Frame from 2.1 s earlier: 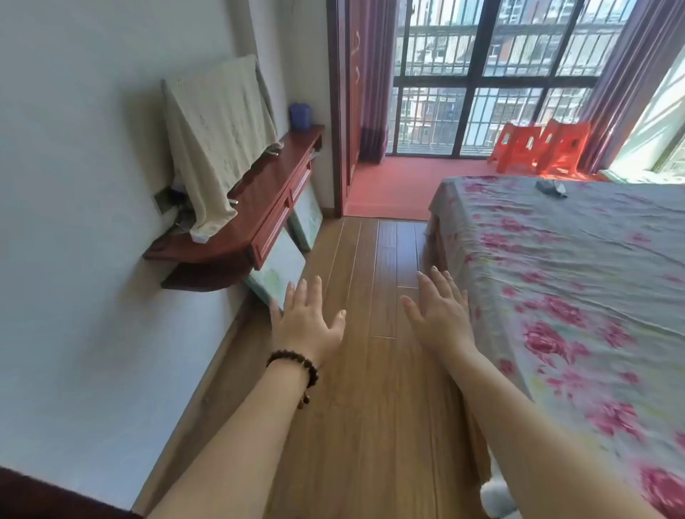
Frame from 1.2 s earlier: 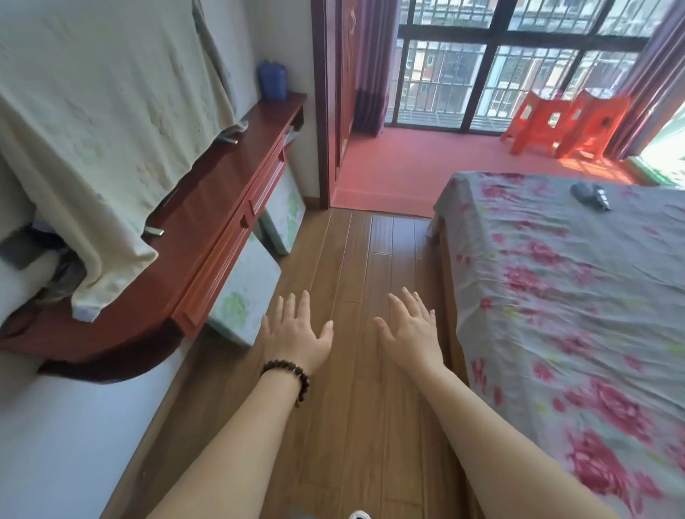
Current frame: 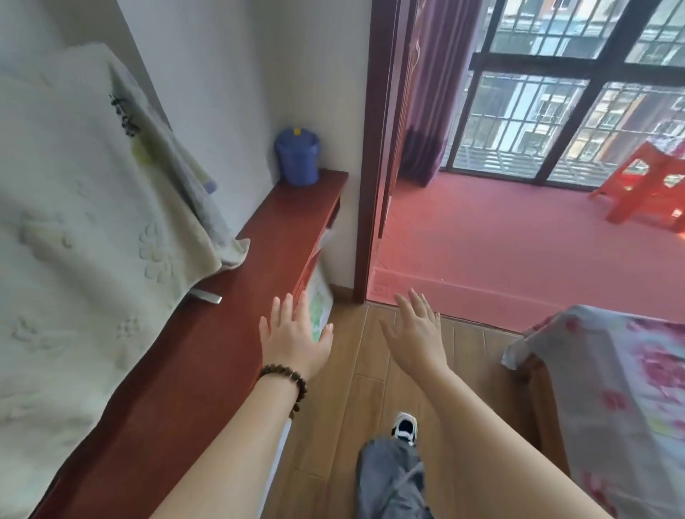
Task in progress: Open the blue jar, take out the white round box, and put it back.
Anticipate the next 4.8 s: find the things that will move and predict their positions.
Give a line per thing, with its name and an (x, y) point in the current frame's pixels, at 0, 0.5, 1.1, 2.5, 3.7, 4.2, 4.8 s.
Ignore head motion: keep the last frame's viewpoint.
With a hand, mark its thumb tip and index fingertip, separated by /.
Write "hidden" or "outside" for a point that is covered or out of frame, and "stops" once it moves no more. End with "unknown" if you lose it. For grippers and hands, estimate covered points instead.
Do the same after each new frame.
blue jar lid with yellow knob: (296, 138) (296, 138) (296, 138) (280, 200) hidden hidden (284, 210)
white round box: hidden hidden hidden (304, 142) (306, 146) (304, 145) (267, 186)
left hand: (326, 320)/(300, 288) (338, 196)/(313, 180) (306, 147)/(285, 140) (278, 197)/(273, 199) (302, 143)/(298, 141) (300, 140)/(297, 139) (259, 184)/(252, 186)
right hand: (384, 316)/(396, 292) (381, 187)/(384, 172) (325, 150)/(330, 136) (306, 151)/(312, 134) stops

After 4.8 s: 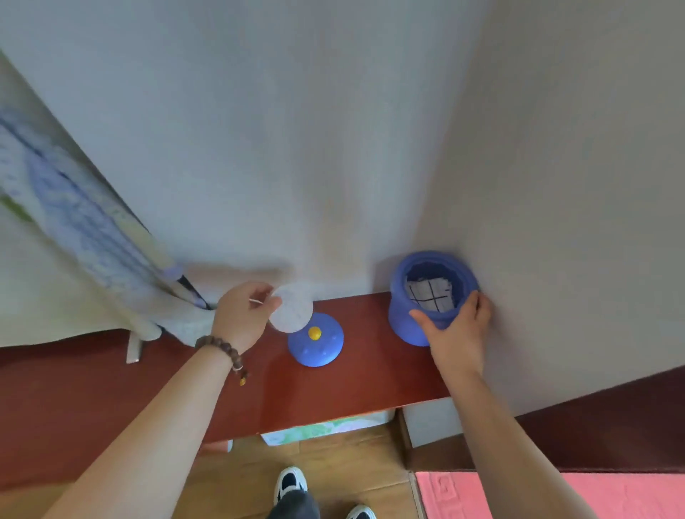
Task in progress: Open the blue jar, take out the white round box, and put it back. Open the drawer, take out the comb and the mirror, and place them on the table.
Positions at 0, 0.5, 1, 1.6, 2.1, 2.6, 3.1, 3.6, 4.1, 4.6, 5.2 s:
blue jar lid with yellow knob: (316, 339) (316, 339) (316, 339) (385, 280) (442, 282) (444, 283) (429, 289) hidden hidden hidden hidden
white round box: (289, 308) (217, 366) (219, 365) (219, 365) (219, 365) (219, 365) (219, 365) (219, 365) (219, 365) hidden hidden
left hand: (276, 299)/(273, 292) (199, 359)/(201, 360) (291, 349)/(288, 325) (374, 279)/(372, 267) (439, 278)/(436, 270) (441, 278)/(432, 255) (256, 357)/(237, 335) outside outside outside outside
right hand: (413, 309)/(476, 290) (415, 310)/(476, 292) (414, 311)/(473, 291) (413, 312)/(469, 289) (409, 312)/(467, 289) (421, 308)/(476, 287) (290, 357)/(306, 325) outside/(38, 473) outside outside outside

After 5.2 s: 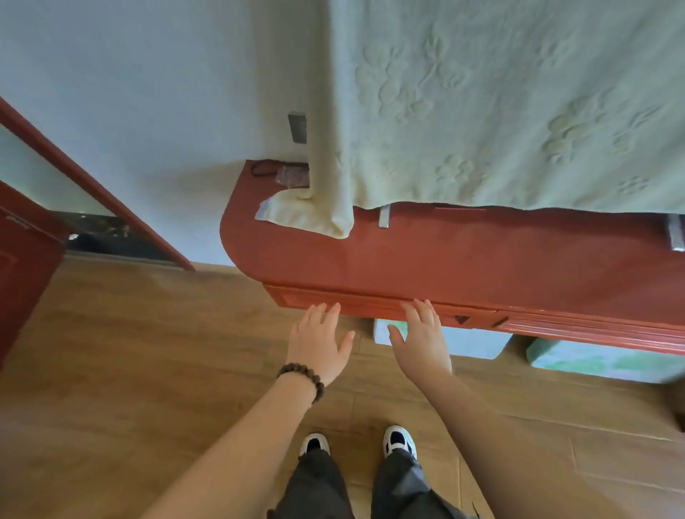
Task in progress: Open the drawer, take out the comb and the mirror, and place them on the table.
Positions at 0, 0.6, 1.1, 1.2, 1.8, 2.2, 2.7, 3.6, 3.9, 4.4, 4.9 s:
red-fronted wooden drawer: (380, 307) (380, 307) (377, 309) (378, 319) (370, 384) (369, 404) (363, 420) stops
yellow hand mirror: hidden hidden hidden hidden (361, 376) (361, 376) (361, 376) (374, 366) (368, 362) (393, 277) (424, 245)
cream comb: hidden hidden hidden hidden (398, 367) (398, 367) (398, 367) (410, 358) (410, 355) (449, 303) (472, 263)
left hand: (350, 326)/(335, 299) (294, 295)/(322, 311) (291, 298)/(323, 312) (288, 309)/(322, 322) (279, 378)/(309, 381) (277, 396)/(307, 398) (349, 431)/(353, 431) (391, 379)/(395, 370) (387, 370)/(392, 360) (401, 313)/(422, 304) (414, 271)/(428, 279)
right hand: (393, 322)/(404, 302) (448, 313)/(424, 323) (457, 319)/(426, 323) (455, 329)/(425, 333) (457, 400)/(427, 399) (458, 421)/(427, 415) (409, 438)/(403, 443) (411, 372)/(425, 356) (421, 363)/(425, 360) (455, 318)/(463, 320) (474, 265)/(483, 265)

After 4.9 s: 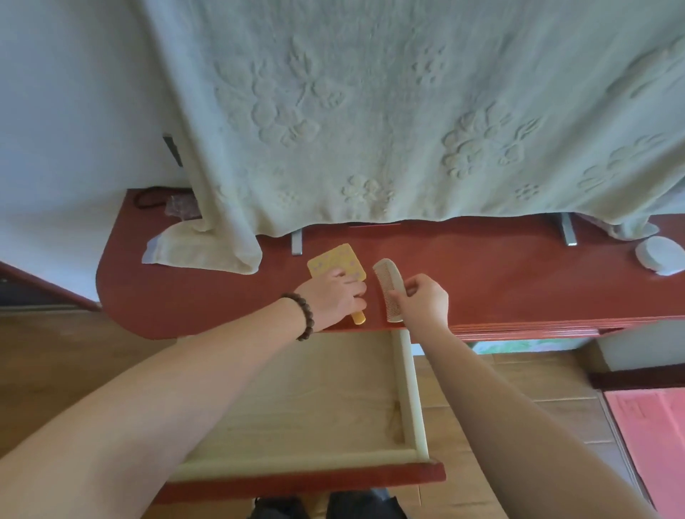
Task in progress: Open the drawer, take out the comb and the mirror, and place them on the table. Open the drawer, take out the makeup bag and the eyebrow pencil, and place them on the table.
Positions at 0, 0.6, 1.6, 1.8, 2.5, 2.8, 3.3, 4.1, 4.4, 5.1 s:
red-fronted wooden drawer: (294, 483) (294, 483) (294, 483) (294, 483) (296, 425) (298, 368) (299, 354) (293, 338) stops
left hand: (332, 304)/(348, 311) (364, 307)/(342, 264) (314, 367)/(288, 328) (281, 475)/(254, 422) (282, 489)/(264, 425) (280, 414)/(269, 357) (292, 364)/(214, 362) (271, 365)/(218, 338) (327, 424)/(286, 376) (504, 415)/(464, 366)
right hand: (393, 289)/(402, 288) (389, 302)/(399, 269) (366, 363)/(375, 324) (318, 468)/(347, 411) (331, 478)/(334, 419) (330, 411)/(329, 352) (326, 360)/(394, 356) (356, 361)/(399, 334) (395, 428)/(423, 394) (554, 405)/(569, 374)

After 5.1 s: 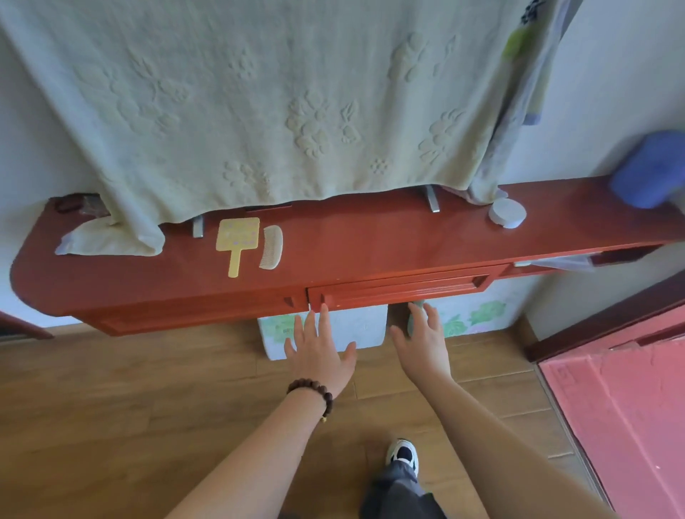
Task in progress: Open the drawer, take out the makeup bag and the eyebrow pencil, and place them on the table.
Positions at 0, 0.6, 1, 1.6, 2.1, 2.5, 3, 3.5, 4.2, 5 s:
red-fronted wooden drawer: (405, 289) (405, 289) (405, 289) (422, 320) (442, 381) (450, 387) stops
cream makeup bag: hidden hidden hidden (403, 352) (403, 352) (403, 352) (403, 352) (396, 347) (416, 238) (412, 223)
left hand: (352, 337)/(320, 302) (385, 309)/(355, 292) (329, 297)/(345, 306) (333, 337)/(352, 339) (343, 403)/(361, 399) (378, 404)/(395, 411) (399, 357)/(385, 340) (394, 363)/(370, 362) stops
right hand: (395, 325)/(411, 302) (439, 304)/(444, 287) (454, 283)/(437, 296) (468, 317)/(446, 325) (478, 376)/(462, 375) (484, 386)/(466, 394) (413, 333)/(411, 324) (407, 357)/(402, 332) (419, 233)/(427, 229) (402, 269)/(402, 241)

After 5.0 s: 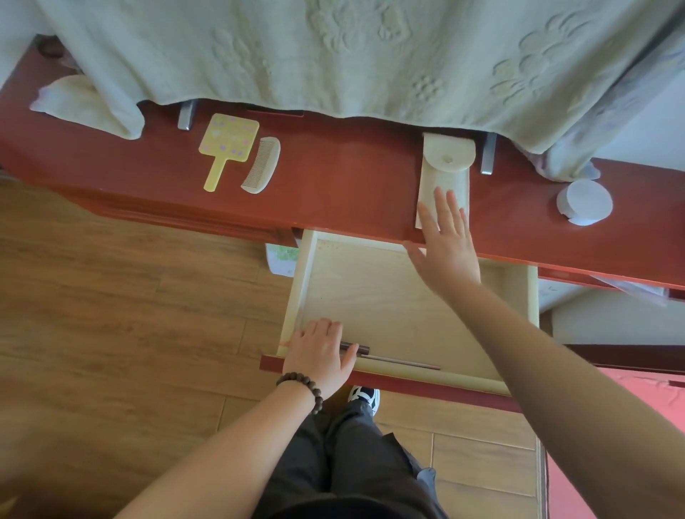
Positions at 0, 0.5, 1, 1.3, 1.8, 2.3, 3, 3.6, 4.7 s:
red-fronted wooden drawer: (412, 386) (412, 386) (412, 386) (412, 386) (412, 386) (412, 386) (412, 386) (412, 386) (416, 311)
dark brown eyebrow pencil: (345, 347) (345, 347) (347, 324) (348, 314) (355, 295) (350, 181) (343, 167) (345, 174) (345, 174)
thin silver eyebrow pencil: (400, 362) (400, 362) (397, 360) (398, 332) (403, 308) (391, 200) (377, 185) stops
left hand: (356, 342)/(339, 326) (333, 335)/(340, 321) (336, 317)/(338, 315) (341, 310)/(339, 307) (353, 298)/(350, 295) (352, 189)/(343, 187) (352, 170)/(335, 166) (363, 250)/(344, 227) (398, 313)/(364, 264)
right hand: (406, 241)/(421, 204) (396, 359)/(396, 338) (398, 355)/(396, 342) (401, 332)/(397, 327) (405, 311)/(405, 303) (388, 193)/(393, 187) (376, 176)/(384, 176) (406, 251)/(419, 226) (427, 325)/(444, 281)

